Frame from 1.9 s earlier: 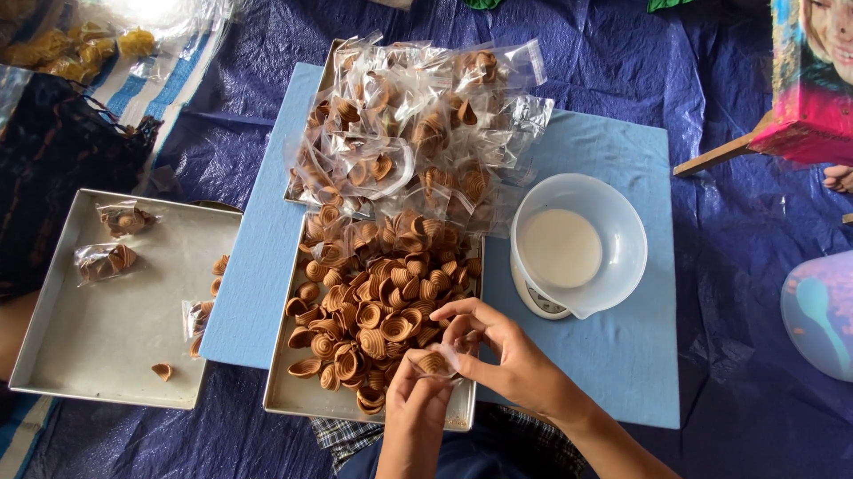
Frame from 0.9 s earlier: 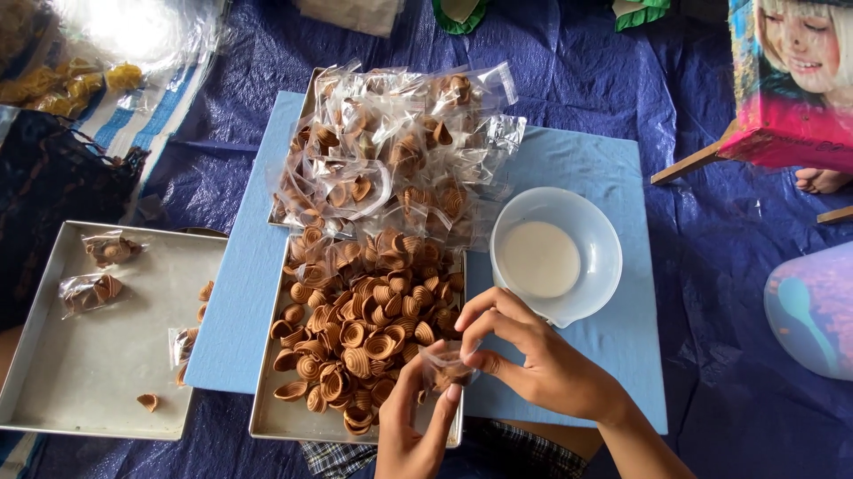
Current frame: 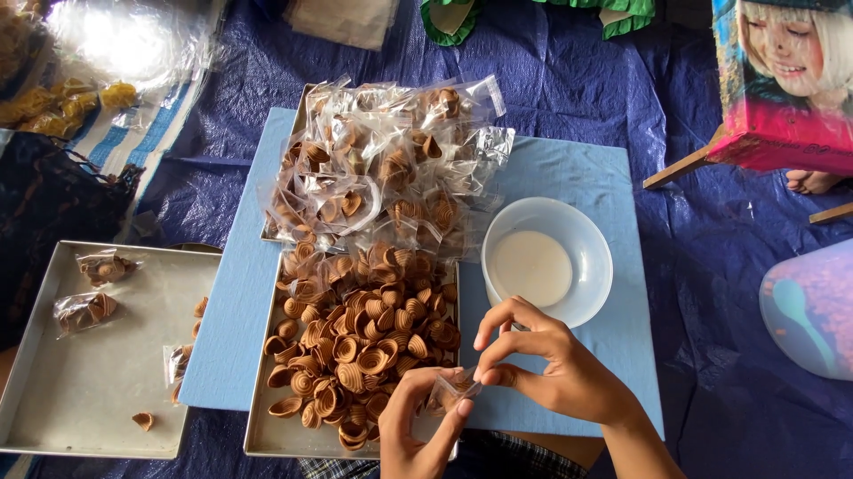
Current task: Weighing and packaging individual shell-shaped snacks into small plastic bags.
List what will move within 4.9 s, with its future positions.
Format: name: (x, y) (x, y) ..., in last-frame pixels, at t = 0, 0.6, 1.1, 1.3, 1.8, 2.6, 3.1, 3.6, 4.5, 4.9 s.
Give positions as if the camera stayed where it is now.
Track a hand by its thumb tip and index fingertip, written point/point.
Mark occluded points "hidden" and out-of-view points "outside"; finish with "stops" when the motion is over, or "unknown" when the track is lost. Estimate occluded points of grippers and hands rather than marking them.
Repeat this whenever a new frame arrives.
small clear bag of shell snacks: (453, 391) (465, 390) (554, 255) (552, 251) (541, 261) (542, 257) (542, 257) (544, 250) (414, 429) (297, 283)
left hand: (468, 405)/(455, 380) (498, 415)/(467, 361) (481, 406)/(465, 370) (476, 401)/(465, 370) (482, 413)/(481, 392) (488, 419)/(488, 406) (491, 422)/(493, 409) (489, 427)/(492, 413) (454, 454)/(462, 398) (319, 316)/(306, 266)
right hand: (482, 384)/(485, 383) (518, 403)/(500, 401) (582, 265)/(572, 255) (574, 256)/(564, 245) (557, 290)/(541, 283) (587, 301)/(552, 297) (560, 293)/(554, 264) (556, 270)/(549, 256) (463, 434)/(427, 430) (531, 377)/(533, 316)

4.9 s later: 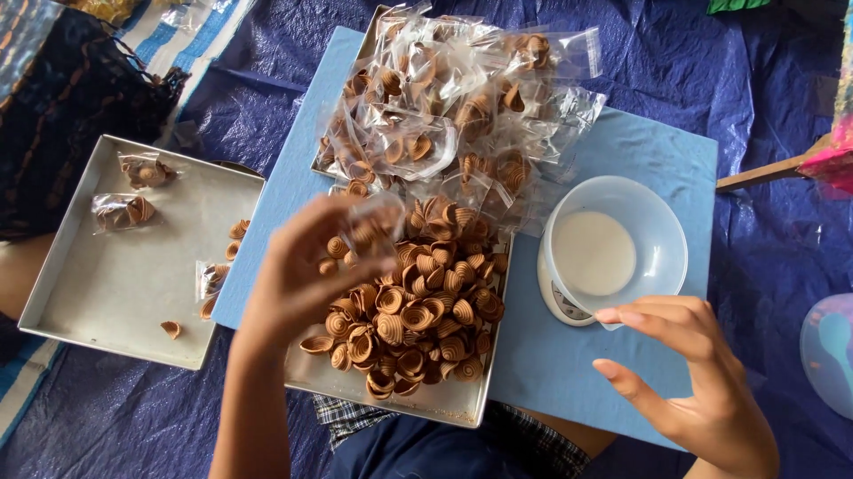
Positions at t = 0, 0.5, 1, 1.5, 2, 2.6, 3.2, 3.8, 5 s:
small clear bag of shell snacks: (371, 229) (363, 176) (367, 191) (323, 161) (327, 157) (337, 158) (331, 153) (334, 163) (310, 174)
left hand: (392, 268)/(385, 211) (396, 198)/(369, 162) (408, 214)/(377, 160) (213, 135)/(203, 110) (333, 174)/(324, 150) (315, 152)/(327, 135) (301, 147)/(303, 138) (305, 170)/(307, 160) (208, 295)/(225, 260)
right hand: (600, 373)/(627, 312) (593, 374)/(609, 319) (583, 379)/(597, 321) (583, 386)/(600, 333) (583, 384)/(599, 329) (581, 381)/(595, 325) (579, 378)/(590, 322) (576, 375)/(587, 320) (612, 368)/(629, 328)

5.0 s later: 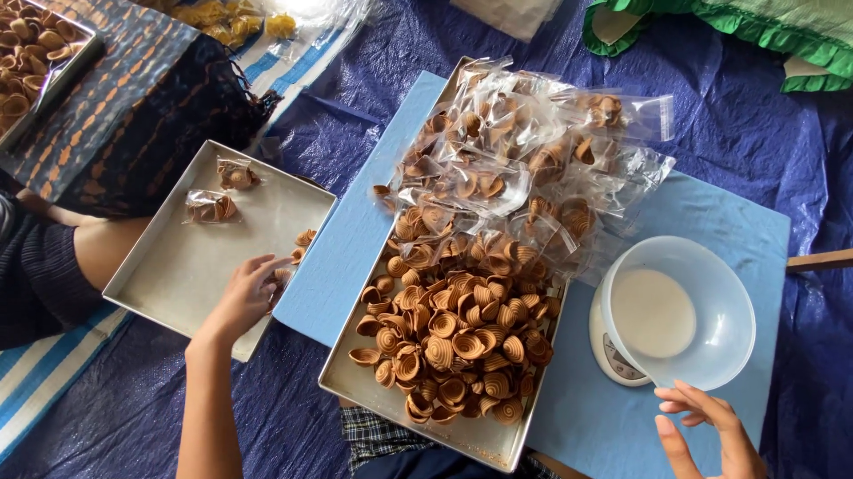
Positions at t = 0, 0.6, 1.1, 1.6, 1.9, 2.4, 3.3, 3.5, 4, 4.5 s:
small clear bag of shell snacks: (280, 277) (274, 281) (270, 282) (267, 278) (270, 282) (271, 282) (252, 290) (242, 298) (530, 397) (738, 353)
left hand: (271, 290)/(290, 261) (298, 296)/(291, 274) (290, 301)/(280, 262) (280, 296)/(257, 270) (248, 300)/(252, 281) (257, 307)/(241, 291) (234, 301)/(199, 278) (225, 312)/(187, 282) unknown
right hand: (662, 428)/(685, 388) (647, 423)/(666, 382) (648, 427)/(665, 387) (649, 429)/(664, 390) (646, 432)/(661, 390) (641, 431)/(656, 387) (605, 417)/(601, 391) (530, 423)/(529, 399) outside/(506, 418) (697, 366)/(729, 336)

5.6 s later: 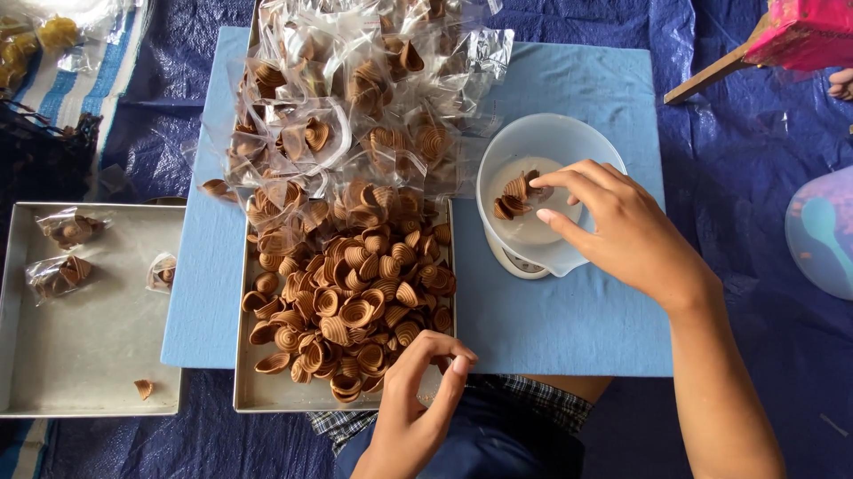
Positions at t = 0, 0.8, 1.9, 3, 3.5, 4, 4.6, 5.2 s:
small clear bag of shell snacks: (520, 194) (513, 196) (516, 179) (409, 374) (254, 348) (267, 337) (289, 381) (408, 371)
left hand: (463, 363)/(471, 361) (460, 356)/(467, 360) (457, 353)/(465, 353) (431, 402)/(401, 343) (266, 358)/(249, 329) (288, 352)/(264, 321) (317, 402)/(277, 362) (429, 399)/(406, 355)
right hand: (547, 219)/(537, 186) (517, 222)/(519, 179) (540, 186)/(527, 152) (412, 340)/(388, 304) (444, 337)/(423, 302) (462, 352)/(444, 318) (463, 379)/(450, 338) (430, 384)/(431, 362)

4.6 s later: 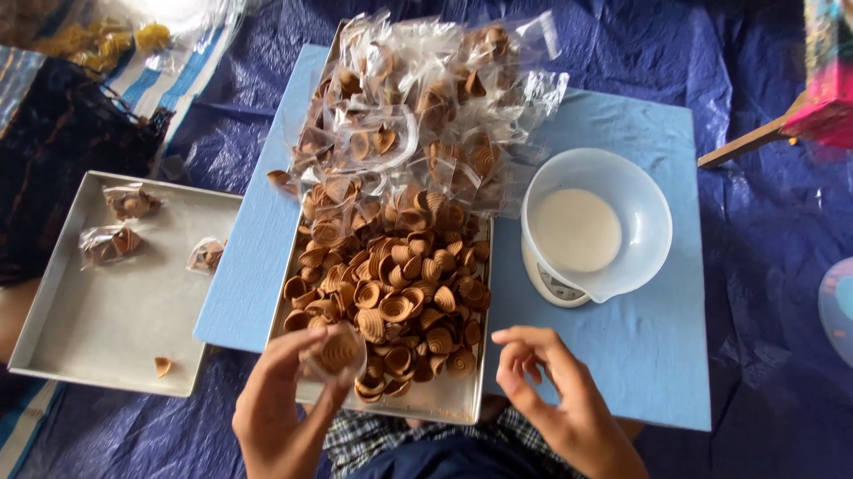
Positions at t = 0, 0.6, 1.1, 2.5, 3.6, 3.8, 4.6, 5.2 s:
small clear bag of shell snacks: (335, 353) (451, 362) (513, 310) (572, 224) (574, 247) (546, 313) (451, 342) (430, 349)
brown ridged shell-shaped snack: hidden hidden hidden hidden hidden hidden (462, 335) (441, 331)
left hand: (358, 378)/(329, 330) (470, 391)/(451, 345) (466, 380)/(436, 316) (433, 364)/(430, 347) (474, 359)/(458, 334) (529, 384)/(502, 305) (466, 366)/(451, 331) (446, 361)/(441, 342)
right hand: (504, 378)/(493, 338) (473, 375)/(474, 356) (547, 335)/(557, 322) (587, 255)/(595, 204) (594, 242)/(600, 235) (568, 298)/(574, 290) (474, 364)/(466, 328) (458, 363)/(456, 343)

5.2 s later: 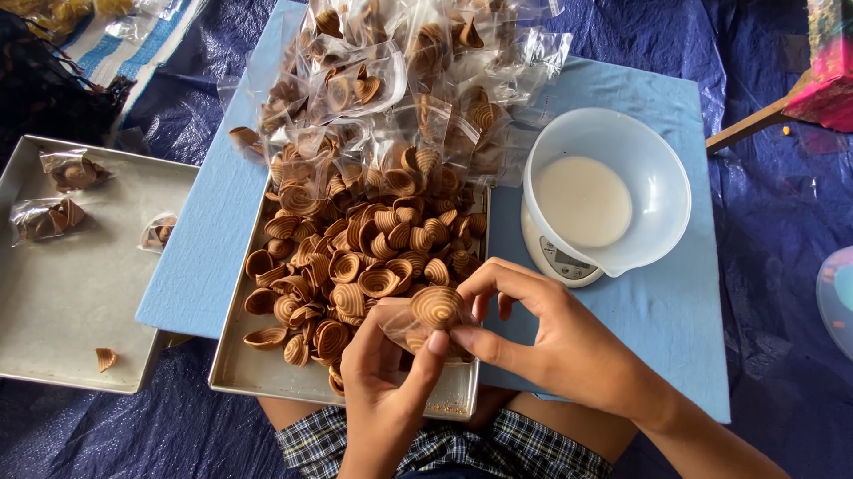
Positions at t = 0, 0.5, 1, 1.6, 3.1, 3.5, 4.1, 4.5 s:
small clear bag of shell snacks: (422, 326) (417, 334) (436, 321) (464, 320) (508, 327) (615, 198) (596, 162) (594, 165)
brown ridged shell-shaped snack: (437, 306) (387, 254) stops
left hand: (444, 341)/(438, 317) (411, 329)/(406, 317) (450, 341)/(428, 290) (479, 354)/(450, 287) (503, 355)/(497, 299) (509, 363)/(506, 311) (506, 355)/(513, 318) (502, 352)/(516, 311)
right hand: (461, 341)/(457, 317) (422, 317)/(422, 309) (451, 307)/(438, 253) (510, 294)/(511, 316) (567, 335)/(574, 325) (657, 188)/(661, 175) (652, 198)/(613, 187) (622, 185)/(621, 155)

